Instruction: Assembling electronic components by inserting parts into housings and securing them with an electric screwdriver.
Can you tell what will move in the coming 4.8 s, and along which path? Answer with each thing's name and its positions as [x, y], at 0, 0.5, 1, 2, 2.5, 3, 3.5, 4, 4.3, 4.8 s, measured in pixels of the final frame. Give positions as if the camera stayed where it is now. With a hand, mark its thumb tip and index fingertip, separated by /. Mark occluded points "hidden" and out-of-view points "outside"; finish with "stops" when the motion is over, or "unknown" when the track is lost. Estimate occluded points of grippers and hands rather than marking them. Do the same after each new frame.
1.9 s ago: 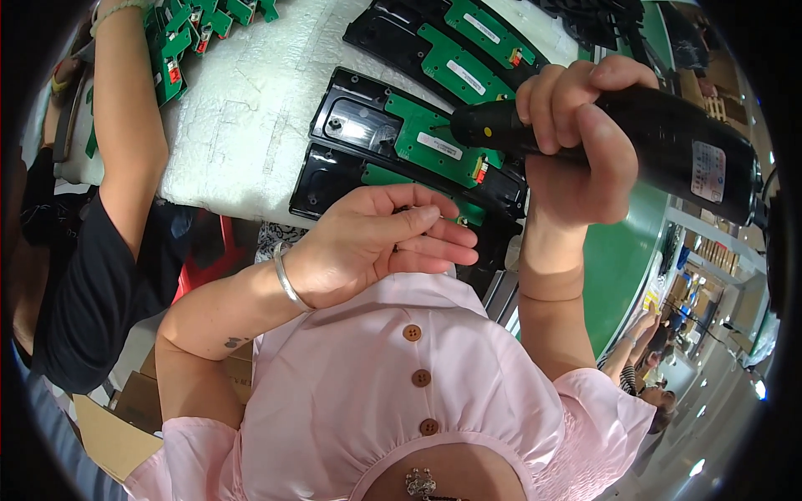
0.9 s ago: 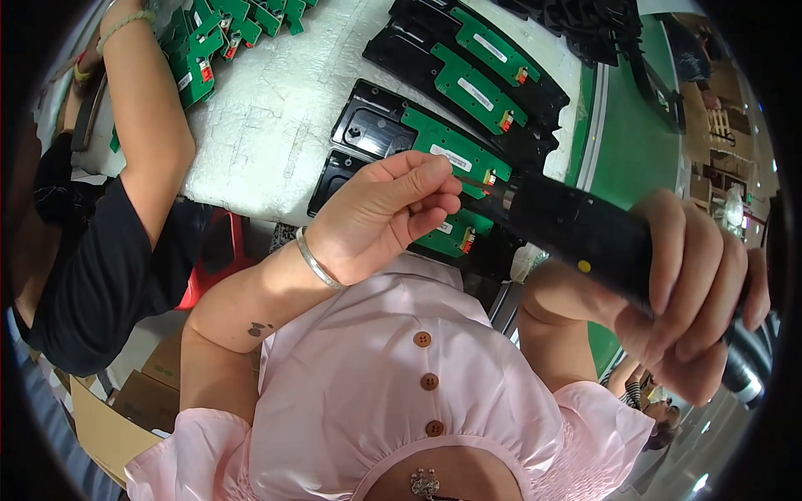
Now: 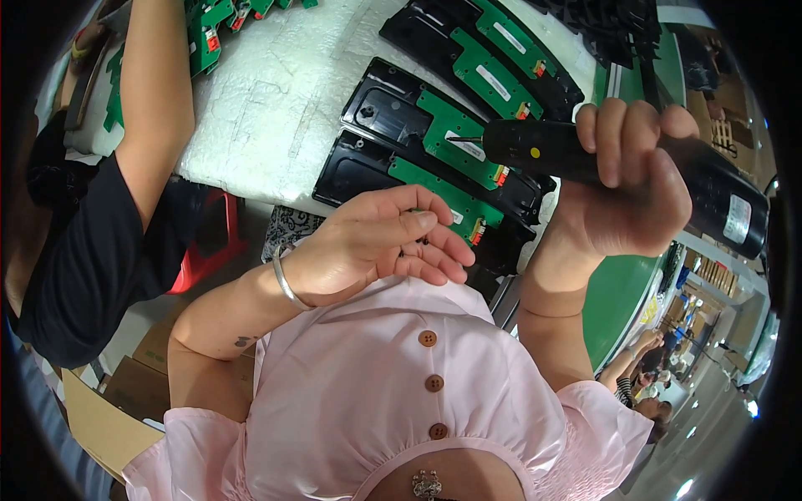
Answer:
black electric screwdriver: [627, 160] [601, 146] [605, 143] [595, 70] [578, 50] [605, 47] [708, 246] [715, 282] [721, 282] [709, 282]
left hand: [434, 206]/[455, 224] [433, 199]/[453, 203] [424, 179]/[440, 174] [447, 181]/[475, 186] [438, 183]/[463, 180] [443, 153]/[460, 182] [441, 142]/[454, 156] [432, 131]/[444, 136] [421, 119]/[431, 128] [430, 129]/[463, 148]
right hand: [667, 172]/[677, 112] [610, 146]/[612, 82] [551, 126]/[565, 80] [598, 62]/[593, 7] [550, 36]/outside [561, 26]/outside [710, 281]/[730, 219] [716, 317]/[738, 253] [693, 292]/[725, 244] [692, 268]/[705, 226]

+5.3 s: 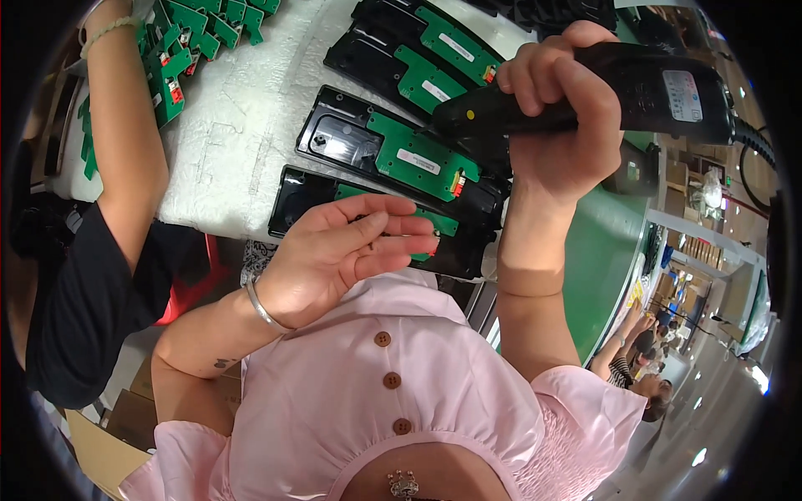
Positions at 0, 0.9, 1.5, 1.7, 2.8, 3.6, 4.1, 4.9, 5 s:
black electric screwdriver: [589, 94] [615, 157] [615, 276] [604, 294] [583, 204] [601, 289] [575, 303] [582, 229] [579, 231]
handful of small black screws: [370, 247] hidden hidden hidden hidden hidden [423, 235] [406, 245] [404, 242]
left hand: [383, 219]/[409, 208] [388, 174]/[410, 188] [421, 167]/[429, 186] [418, 164]/[428, 189] [428, 242]/[450, 245] [416, 197]/[440, 203] [426, 196]/[448, 213] [440, 243]/[450, 249] [434, 236]/[445, 239]
right hand: [584, 78]/[576, 29] [620, 144]/[624, 98] [690, 364]/[727, 301] [647, 398]/[696, 359] [579, 199]/[593, 149] [660, 373]/[696, 338] [613, 399]/[664, 363] [563, 213]/[579, 174] [558, 215]/[576, 175]

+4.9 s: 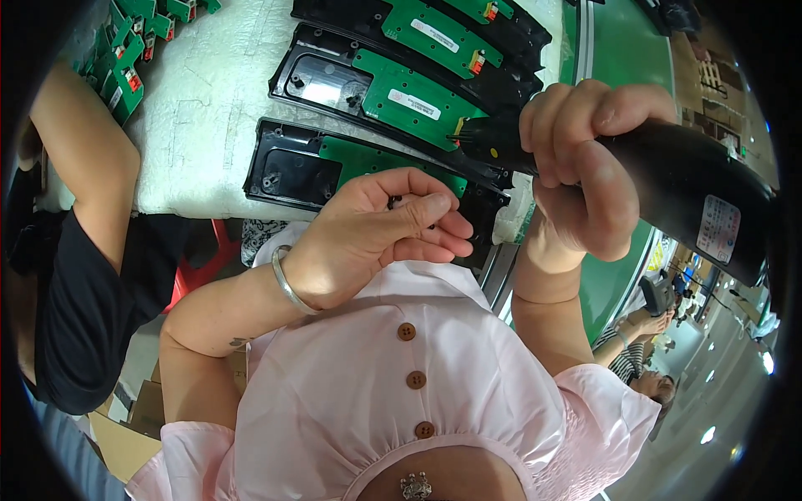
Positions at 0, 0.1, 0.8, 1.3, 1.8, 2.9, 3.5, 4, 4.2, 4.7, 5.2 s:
black electric screwdriver: [620, 169] [617, 170] [624, 258] [631, 119] [633, 95] [622, 274] [614, 77] [622, 61] [621, 57] [647, 262] [654, 146]
handful of small black screws: [399, 200] [396, 196] [418, 212] [432, 223] hidden hidden [423, 214] hidden hidden hidden [432, 215]
left hand: [439, 195]/[454, 202] [431, 187]/[447, 191] [435, 140]/[462, 157] [448, 182]/[479, 194] [449, 173]/[471, 188] [431, 110]/[440, 146] [429, 180]/[457, 189] [436, 176]/[449, 183] [441, 166]/[456, 168] [447, 139]/[465, 151] [442, 179]/[472, 193]
right hand: [593, 146]/[610, 95] [587, 147]/[605, 96] [670, 397]/[731, 344] [631, 102]/[636, 56] [624, 83]/[620, 33] [674, 418]/[717, 371] [639, 59]/[636, 27] [605, 41]/[604, 15] [608, 40]/[604, 7] [698, 367]/[728, 321] [658, 134]/[669, 93]

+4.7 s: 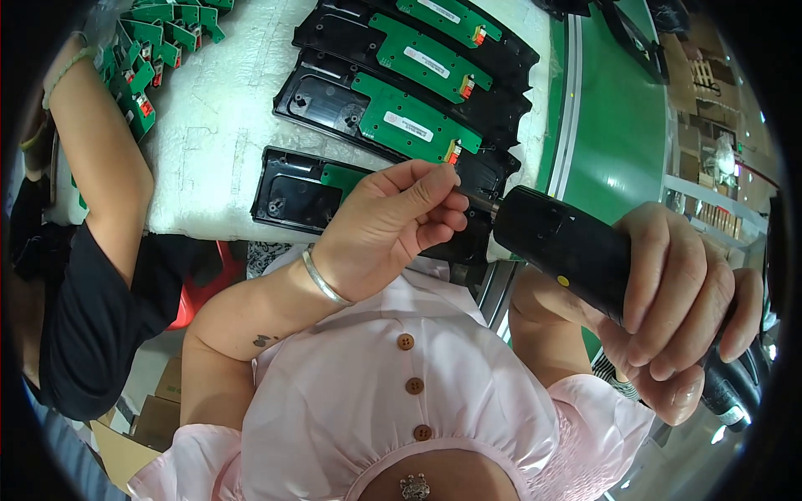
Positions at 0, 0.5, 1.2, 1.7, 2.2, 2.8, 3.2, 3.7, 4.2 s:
black electric screwdriver: [624, 278] [632, 164] [641, 161] [618, 314] [556, 334] [548, 253] [533, 249] [556, 317] [558, 328]
handful of small black screws: hidden [422, 238] [399, 206] [405, 232] [412, 258] [390, 276] [382, 279] [386, 275] hidden
left hand: [433, 169]/[451, 178] [431, 205]/[460, 217] [439, 196]/[447, 197] [449, 199]/[463, 205] [414, 206]/[431, 230] [393, 254]/[422, 246] [385, 245]/[418, 252] [393, 241]/[403, 243] [397, 220]/[411, 216]
right hand: [677, 376]/[710, 329] [636, 152]/[646, 111] [636, 151]/[648, 129] [653, 411]/[696, 372] [586, 432]/[627, 407] [564, 253]/[582, 188] [527, 243]/[537, 188] [600, 387]/[661, 362] [600, 439]/[645, 406]

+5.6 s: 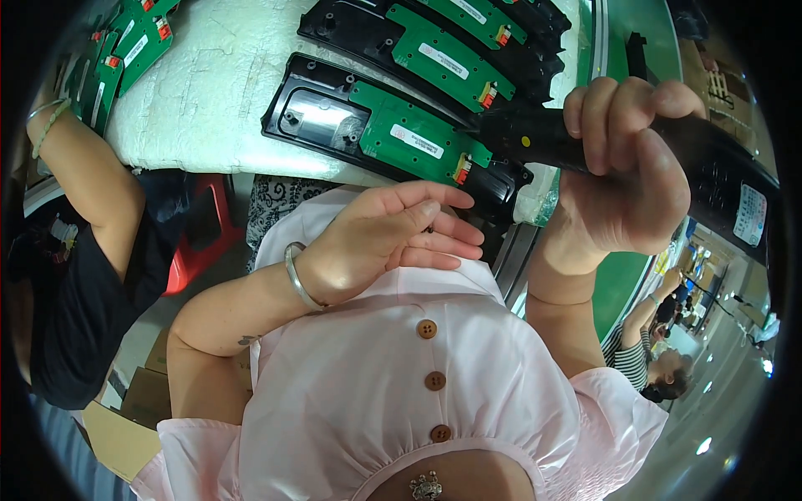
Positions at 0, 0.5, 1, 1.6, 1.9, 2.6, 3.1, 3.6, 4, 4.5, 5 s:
black electric screwdriver: [633, 153] [620, 112] [634, 269] [605, 264] [606, 223] [607, 251] [581, 225] [561, 163] [568, 168] [625, 266] [630, 321]
left hand: [439, 199]/[465, 205] [422, 156]/[453, 172] [424, 151]/[432, 161] [432, 167]/[478, 190] [410, 196]/[436, 195] [422, 184]/[437, 184] [428, 166]/[463, 185] [399, 190]/[426, 192] [396, 177]/[413, 185] [418, 159]/[437, 166] [437, 181]/[454, 193]
right hand: [659, 153]/[665, 87] [634, 110]/[629, 49] [689, 400]/[731, 349] [646, 362]/[707, 309] [630, 262]/[665, 204] [644, 343]/[697, 291] [624, 320]/[694, 266] [573, 182]/[589, 90] [569, 192]/[611, 132] [679, 409]/[734, 335] [670, 434]/[714, 376]

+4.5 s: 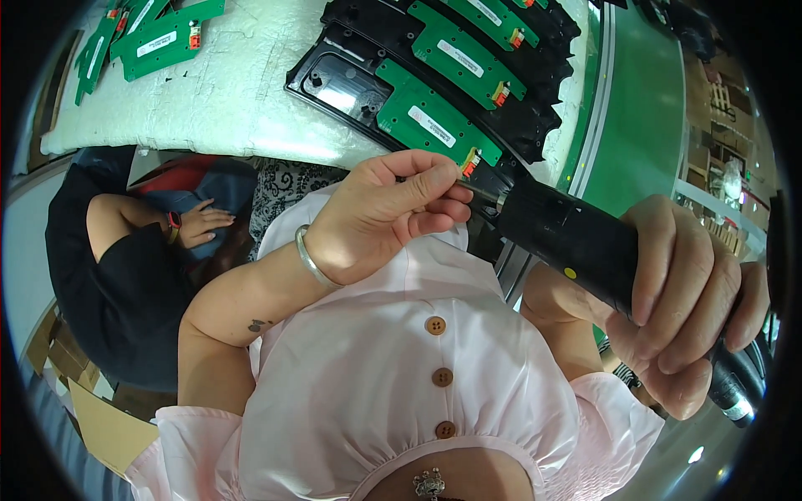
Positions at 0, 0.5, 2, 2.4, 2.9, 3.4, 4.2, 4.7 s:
black electric screwdriver: [629, 273] [632, 323] [660, 268] [619, 338] [605, 265] [528, 263] [607, 315] [641, 322]
handful of small black screws: hidden hidden hidden hidden [375, 230] [353, 210] [380, 222] [367, 204]
left hand: [435, 162]/[453, 169] [454, 184]/[468, 196] [455, 201]/[468, 201] [442, 192]/[463, 206] [407, 229]/[434, 205] [342, 159]/[413, 167] [386, 162]/[443, 170] [411, 191]/[433, 173]
right hand: [675, 400]/[723, 338] [666, 424]/[706, 374] [667, 305]/[721, 287] [628, 465]/[685, 431] [645, 269]/[711, 198] [554, 248]/[558, 210] [666, 442]/[717, 402] [688, 444]/[723, 408]

